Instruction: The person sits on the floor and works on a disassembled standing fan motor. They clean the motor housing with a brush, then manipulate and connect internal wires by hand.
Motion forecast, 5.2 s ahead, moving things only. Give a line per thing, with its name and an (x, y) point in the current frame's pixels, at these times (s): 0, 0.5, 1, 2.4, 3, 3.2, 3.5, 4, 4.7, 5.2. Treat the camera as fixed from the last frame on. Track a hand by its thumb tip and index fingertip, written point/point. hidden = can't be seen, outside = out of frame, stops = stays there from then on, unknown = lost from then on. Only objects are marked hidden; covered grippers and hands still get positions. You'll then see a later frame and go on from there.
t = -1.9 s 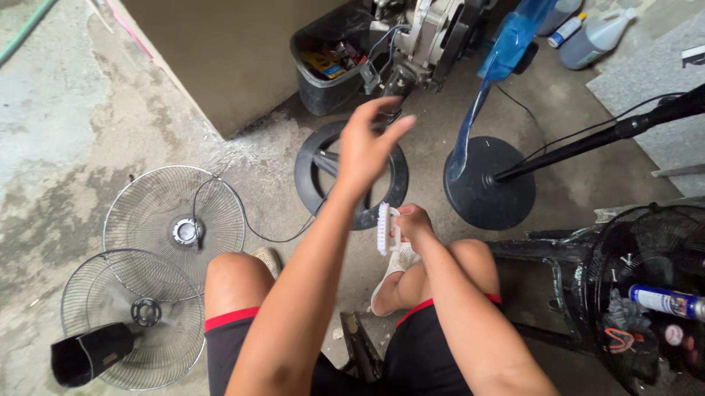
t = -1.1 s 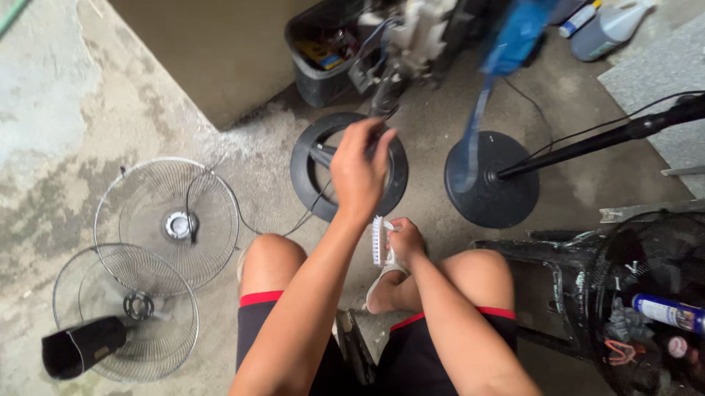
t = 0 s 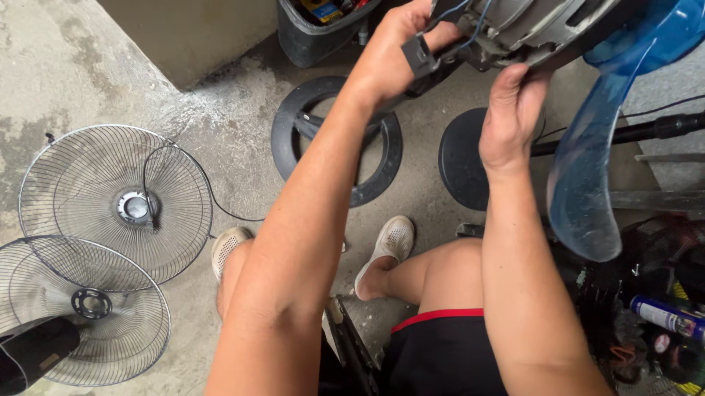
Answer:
standing fan with blue blades and exposed motor: (441, 68) (440, 63) (443, 60) (462, 47) (456, 47) (450, 47) (445, 45) (446, 59) (428, 68) (460, 60)
left hand: (463, 30)/(472, 22) (446, 20)/(445, 26) (451, 25)/(457, 30) (458, 29)/(468, 7) (449, 17)/(449, 12) (445, 17)/(444, 8) (433, 23)/(432, 14) (418, 23)/(418, 10) (399, 37)/outside (416, 105)/(436, 39)
right hand: (515, 79)/(530, 37) (510, 74)/(516, 42) (527, 81)/(543, 31) (553, 71)/(515, 46) (523, 75)/(502, 48) (516, 73)/(506, 39) (508, 68)/(522, 28) (496, 69)/(504, 34) (436, 65)/(458, 37) (433, 72)/(445, 42)

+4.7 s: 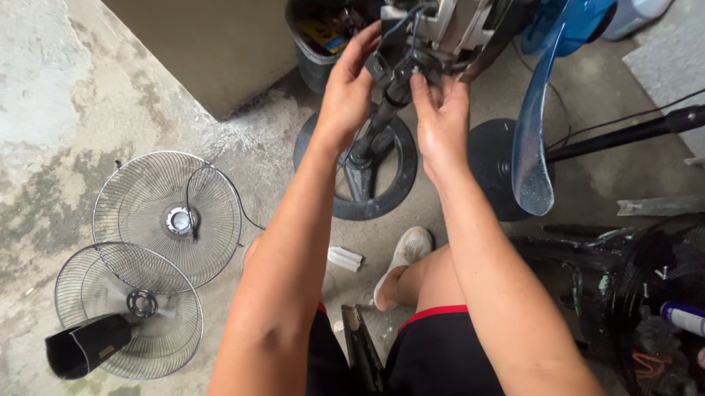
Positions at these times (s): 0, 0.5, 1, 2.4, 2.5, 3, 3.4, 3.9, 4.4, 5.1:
standing fan with blue blades and exposed motor: (401, 82) (428, 73) (443, 84) (342, 246) stops
small black wired capacitor: (378, 68) hidden hidden hidden (443, 140) (460, 135) (457, 156) (436, 127) (432, 134) (441, 147)
left hand: (381, 59)/(381, 21) (402, 116)/(411, 57) (431, 149)/(422, 76) (442, 153)/(437, 135) (436, 150)/(434, 133) (433, 145)/(441, 123) (443, 155)/(447, 132) (425, 134)/(422, 117) (419, 145)/(421, 136) (434, 164)/(436, 141)
right hand: (412, 79)/(434, 54) (415, 86)/(425, 59) (439, 99)/(438, 67) (469, 163)/(482, 133) (489, 158)/(488, 134) (492, 145)/(498, 123) (491, 147)/(508, 116) (466, 138)/(494, 124) (456, 134)/(478, 122) (450, 160)/(452, 152)

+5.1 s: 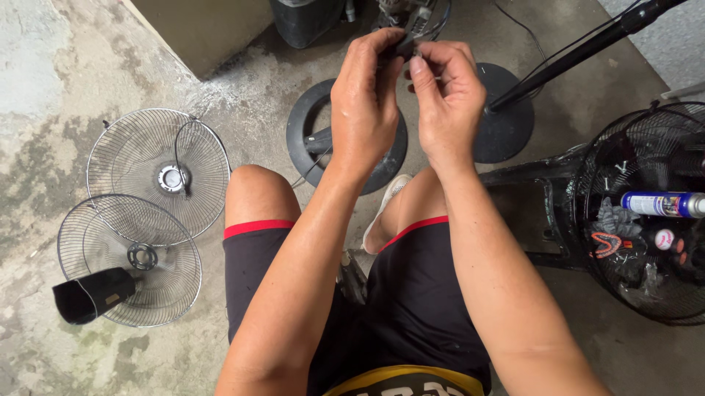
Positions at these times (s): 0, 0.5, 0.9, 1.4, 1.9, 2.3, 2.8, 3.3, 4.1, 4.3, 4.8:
standing fan with blue blades and exposed motor: (397, 17) (397, 17) (397, 17) (397, 17) (411, 14) (410, 19) (395, 38) (399, 38) (392, 29) (395, 28) (412, 17)
small black wired capacitor: (403, 47) (406, 37) (405, 33) (408, 40) hidden hidden hidden hidden hidden hidden hidden
left hand: (397, 62)/(395, 33) (397, 46)/(389, 27) (418, 54)/(397, 23) (401, 48)/(400, 41) (396, 32)/(391, 24) (396, 34)/(375, 14) (393, 35)/outside (395, 37)/outside (390, 39)/outside (393, 41)/outside (396, 32)/(389, 21)
right hand: (413, 62)/(414, 54) (412, 61)/(416, 53) (419, 70)/(408, 55) (431, 72)/(440, 56) (434, 46)/(445, 30) (432, 34)/(447, 20) (419, 38)/(444, 12) (422, 44)/(453, 15) (418, 41)/(438, 22) stops

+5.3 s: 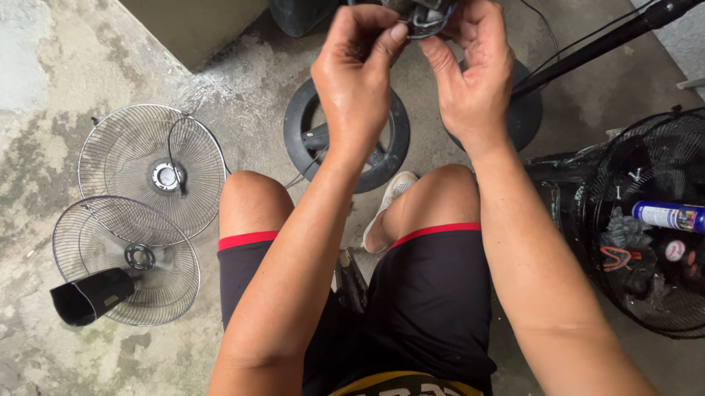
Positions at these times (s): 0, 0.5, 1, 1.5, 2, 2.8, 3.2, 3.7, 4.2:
standing fan with blue blades and exposed motor: (421, 15) (404, 32) (399, 42) (379, 37) (381, 48) (390, 45) (418, 9) (380, 32) (380, 32)
small black wired capacitor: hidden hidden hidden hidden hidden hidden (382, 38) (388, 37) (416, 64)
left hand: (402, 21)/(389, 15) (399, 34)/outside (402, 41)/outside (415, 48)/outside (400, 67)/outside (387, 53)/outside (376, 50)/(362, 24) (382, 33)/(379, 20) (407, 87)/(382, 49)
right hand: (425, 41)/(445, 15) (424, 40)/(447, 20) (427, 40)/(443, 27) (410, 116)/(402, 111) (398, 119)/(396, 114) (411, 90)/(447, 59) (395, 44)/(434, 35) (374, 33)/(412, 25) (448, 52)/(473, 33)

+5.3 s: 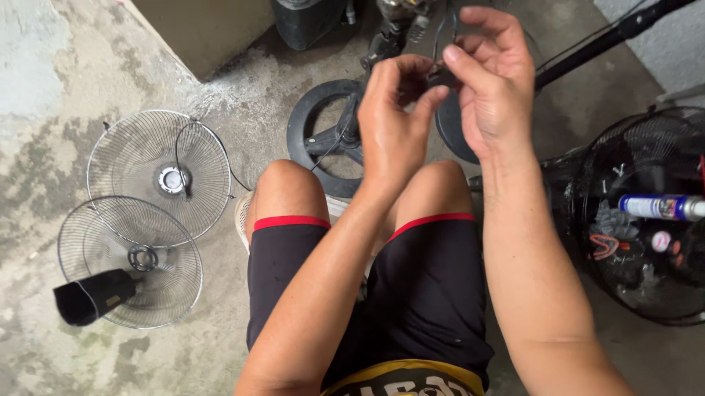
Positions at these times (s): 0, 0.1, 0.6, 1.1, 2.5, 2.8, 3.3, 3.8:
standing fan with blue blades and exposed motor: (386, 44) (386, 44) (386, 44) (386, 44) (386, 44) (386, 44) (386, 44) (420, 18)
small black wired capacitor: (438, 76) (436, 74) (415, 47) (387, 46) (409, 69) (405, 65) (398, 52) (390, 34)
left hand: (443, 90)/(424, 68) (435, 84)/(419, 68) (405, 57)/(401, 49) (397, 57)/(392, 34) (417, 84)/(409, 60) (412, 80)/(401, 54) (402, 63)/(388, 39) (397, 50)/(378, 25)
right hand: (450, 52)/(467, 16) (451, 50)/(467, 18) (438, 49)/(462, 28) (442, 43)/(454, 24) (442, 46)/(445, 31) (431, 33)/(440, 30) (429, 40)/(439, 28) (412, 40)/(441, 13)

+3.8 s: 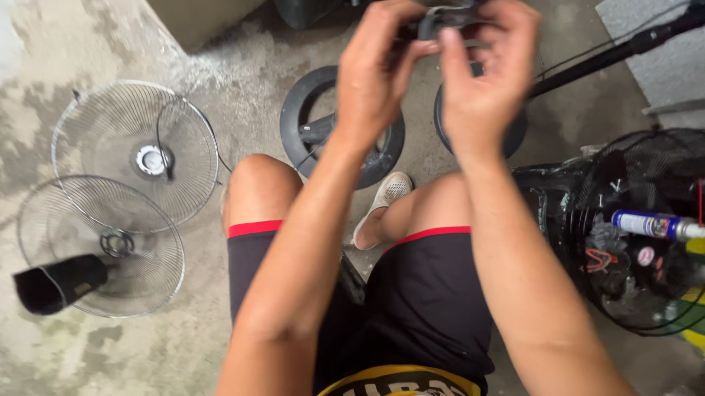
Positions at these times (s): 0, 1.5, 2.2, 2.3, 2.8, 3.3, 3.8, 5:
standing fan with blue blades and exposed motor: (446, 13) (409, 31) (411, 32) (409, 32) (406, 30) (362, 99) (453, 30) (410, 28)
small black wired capacitor: (427, 26) (466, 20) (469, 28) (478, 24) (471, 23) (465, 19) (458, 15) (487, 25)
left hand: (432, 45)/(418, 15) (433, 45)/(436, 27) (448, 48)/(439, 35) (448, 51)/(443, 29) (449, 46)/(446, 22) (454, 31)/(441, 9) (453, 37)/(451, 13) (470, 57)/(465, 31)
right hand: (447, 36)/(485, 11) (512, 11)/(521, 12) (513, 23)/(524, 20) (517, 25)/(529, 22) (481, 37)/(513, 18) (472, 35)/(511, 6) (474, 28)/(505, 7) (472, 45)/(514, 16)

